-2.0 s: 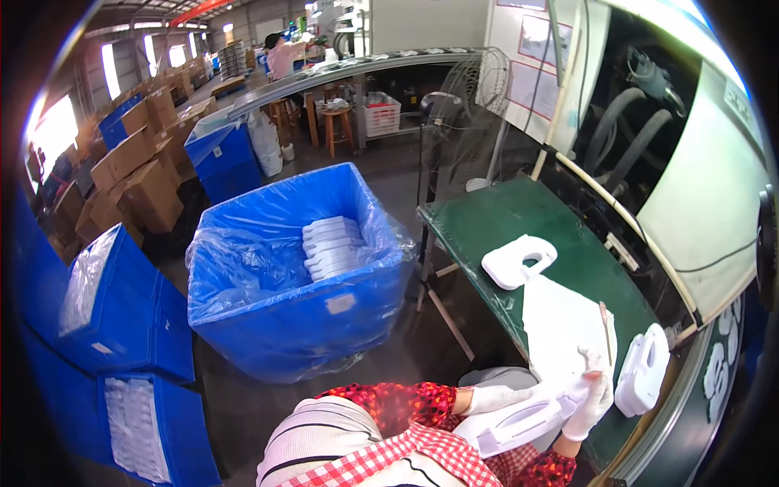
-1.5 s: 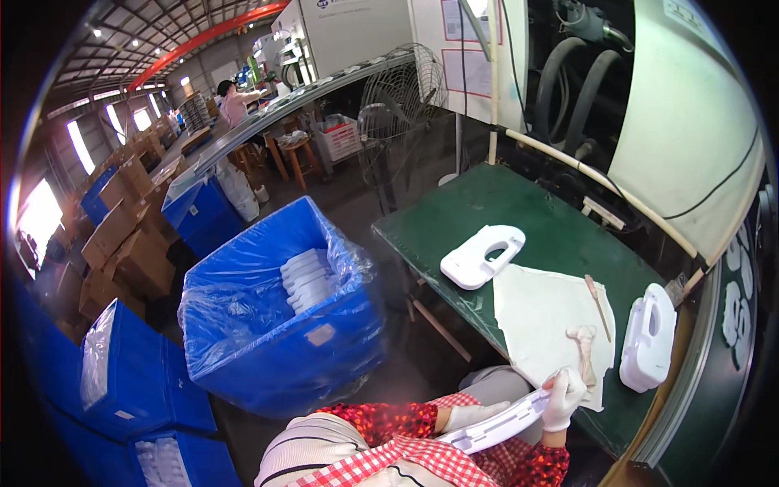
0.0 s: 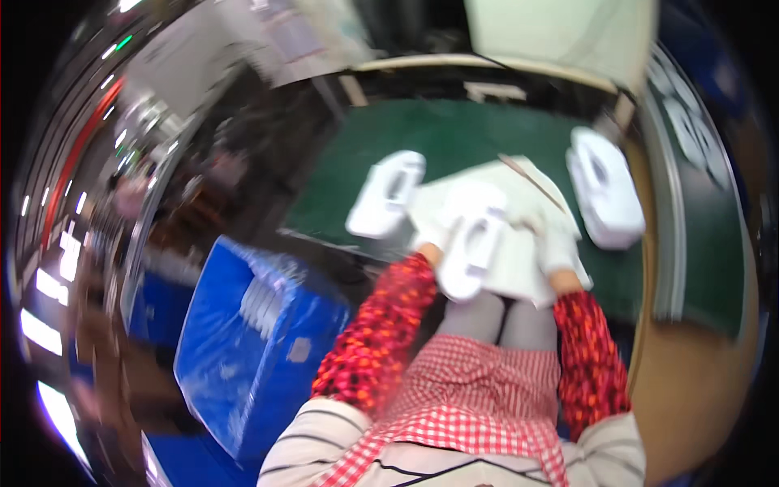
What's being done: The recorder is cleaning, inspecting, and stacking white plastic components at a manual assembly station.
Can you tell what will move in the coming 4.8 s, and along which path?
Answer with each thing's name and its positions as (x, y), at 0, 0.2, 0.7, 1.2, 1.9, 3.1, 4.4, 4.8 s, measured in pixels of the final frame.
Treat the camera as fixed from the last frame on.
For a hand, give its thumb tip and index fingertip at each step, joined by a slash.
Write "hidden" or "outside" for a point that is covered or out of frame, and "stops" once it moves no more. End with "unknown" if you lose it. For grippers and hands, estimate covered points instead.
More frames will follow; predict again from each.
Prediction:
white plastic handle component: (471, 240) (459, 234) (459, 241) (462, 238) (461, 235) (462, 257) (458, 291) (470, 318)
cloth-wrapped mallet: (536, 231) (541, 203) (516, 214) (518, 239) (507, 303) (538, 320) (541, 249) (525, 236)
left hand: (459, 220)/(448, 207) (454, 214)/(435, 223) (456, 214)/(435, 228) (458, 214)/(437, 229) (457, 212)/(433, 221) (445, 236)/(466, 244) (445, 272)/(471, 279) (457, 290)/(478, 297)
right hand: (540, 228)/(526, 222) (540, 201)/(537, 203) (521, 206)/(513, 221) (525, 241)/(515, 249) (510, 303)/(504, 305) (545, 332)/(527, 323) (549, 255)/(541, 259) (543, 247)/(531, 255)

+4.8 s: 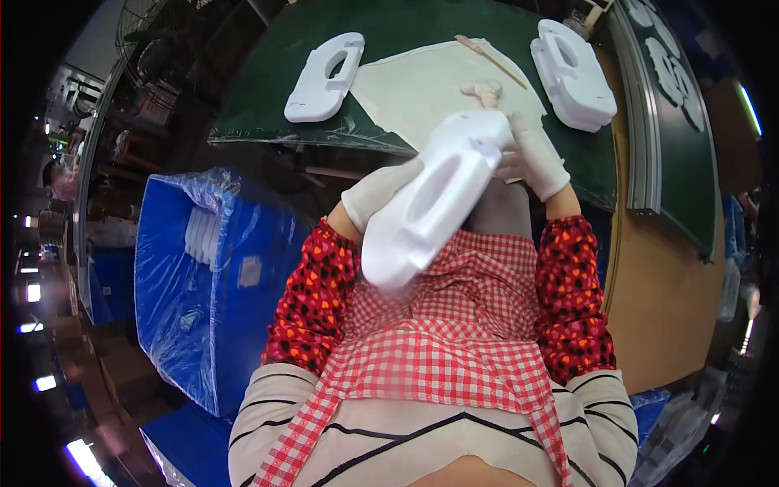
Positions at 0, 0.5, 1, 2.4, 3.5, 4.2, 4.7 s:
white plastic handle component: (435, 195) (450, 195) (457, 164) (455, 164) (566, 64) (627, 171) (688, 244)
stack of white plastic handle components: (573, 77) (573, 77) (573, 77) (573, 77) (573, 77) (599, 163) (640, 228)
left hand: (419, 158)/(443, 168) (451, 197)/(436, 165) (406, 174)/(367, 138) (423, 152)/(403, 135) (564, 49)/(561, 56) (620, 166)/(585, 144) (595, 273)/(595, 226)
right hand: (513, 117)/(497, 129) (510, 151)/(496, 135) (544, 161)/(528, 149) (511, 209)/(521, 184) (602, 83)/(574, 88) (610, 200)/(627, 177) (617, 271)/(634, 239)

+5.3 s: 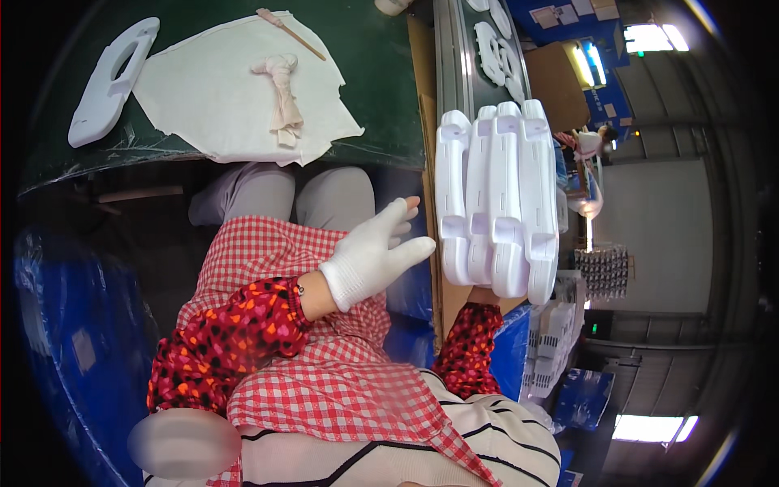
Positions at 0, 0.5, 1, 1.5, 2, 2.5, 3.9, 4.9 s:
white plastic handle component: (539, 201) (535, 203) (526, 199) (533, 201) (534, 204) (529, 202) (505, 202) (510, 211)
stack of white plastic handle components: (482, 201) (480, 202) (472, 198) (471, 201) (468, 205) (461, 202) (438, 204) (444, 209)
left hand: (429, 242)/(412, 203) (414, 237)/(411, 207) (426, 225)/(430, 193) (427, 249)/(431, 208) (427, 269)/(434, 230) (428, 273)/(432, 238) (427, 262)/(414, 259) (425, 274)/(402, 266)
right hand: (495, 253)/(487, 218) (513, 251)/(501, 222) (511, 256)/(500, 228) (519, 249)/(507, 224) (516, 239)/(502, 215) (510, 223)/(496, 203) (478, 202)/(465, 200) (489, 220)/(467, 181)

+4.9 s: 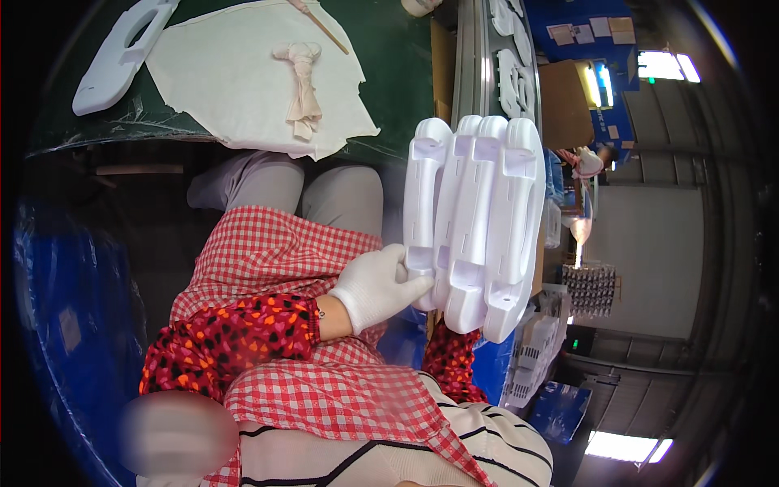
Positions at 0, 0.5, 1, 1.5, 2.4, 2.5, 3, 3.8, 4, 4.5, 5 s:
white plastic handle component: (516, 229) (505, 223) (483, 221) (461, 259) (451, 268) (480, 304) (486, 383) (434, 397) (425, 394) stops
stack of white plastic handle components: (455, 222) (441, 215) (423, 217) (409, 248) (453, 275) (476, 305) (486, 382) (436, 383) (426, 383) stops
left hand: (428, 282)/(405, 272) (417, 274)/(395, 261) (406, 272)/(384, 268) (420, 234)/(401, 210) (410, 260)/(443, 247) (446, 290)/(475, 280) (484, 369)/(463, 376) (418, 409)/(416, 409) (409, 405)/(405, 406) (431, 395)/(427, 388) (422, 379)/(423, 379)
right hand: (495, 236)/(477, 195) (465, 253)/(449, 216) (437, 267)/(426, 235) (439, 287)/(442, 262) (452, 306)/(450, 285) (475, 332)/(472, 307) (490, 402)/(491, 392) (451, 400)/(457, 386) (435, 398)/(443, 387) (429, 385)/(435, 380) (419, 391)/(427, 387)

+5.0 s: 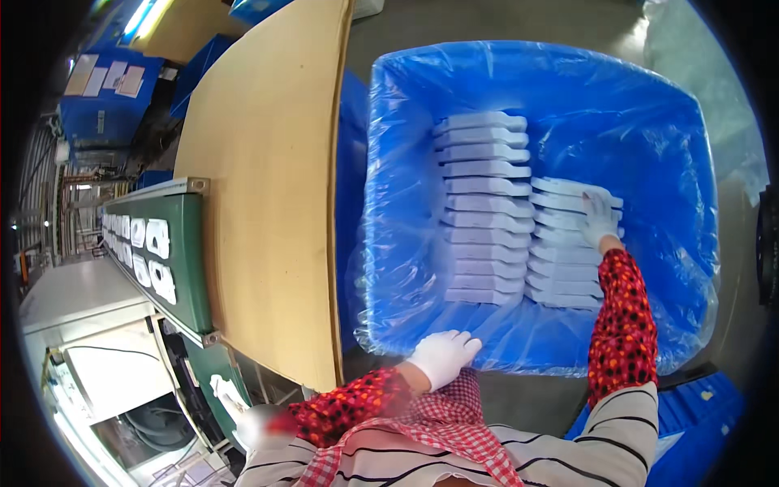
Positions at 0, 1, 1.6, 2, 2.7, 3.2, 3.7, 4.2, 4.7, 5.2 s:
left hand: (463, 358)/(471, 349) (441, 346)/(448, 345) (419, 396)/(421, 389) (371, 409)/(373, 404) (389, 426)/(392, 424) (392, 424)/(394, 425) (401, 422)/(403, 422) (390, 428)/(393, 424) (311, 432)/(309, 430) (300, 423)/(300, 423)
right hand: (580, 221)/(584, 195) (567, 305)/(569, 298) (457, 316)/(458, 300) (446, 322)/(461, 315) (302, 337)/(284, 326) (261, 365)/(248, 358) (275, 391)/(271, 388) (267, 387)/(264, 387) (271, 388)/(264, 386) (272, 395)/(267, 396)

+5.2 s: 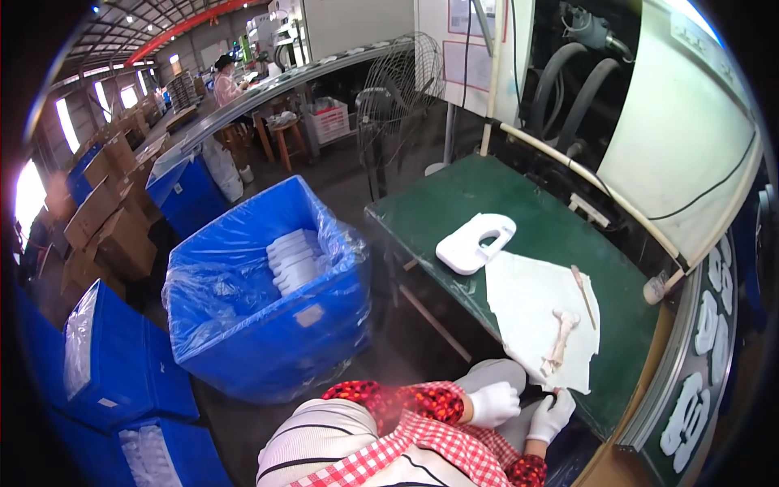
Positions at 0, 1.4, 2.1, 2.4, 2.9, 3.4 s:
left hand: (507, 414)/(507, 412) (513, 412)/(514, 408) (531, 432)/(526, 427) (529, 430)/(526, 426) (527, 406)/(524, 404) (520, 390)/(515, 387)
right hand: (552, 400)/(558, 392) (546, 408)/(547, 404) (556, 435)/(558, 434) (559, 433)/(558, 434) (529, 427)/(525, 429) (483, 419)/(486, 416)

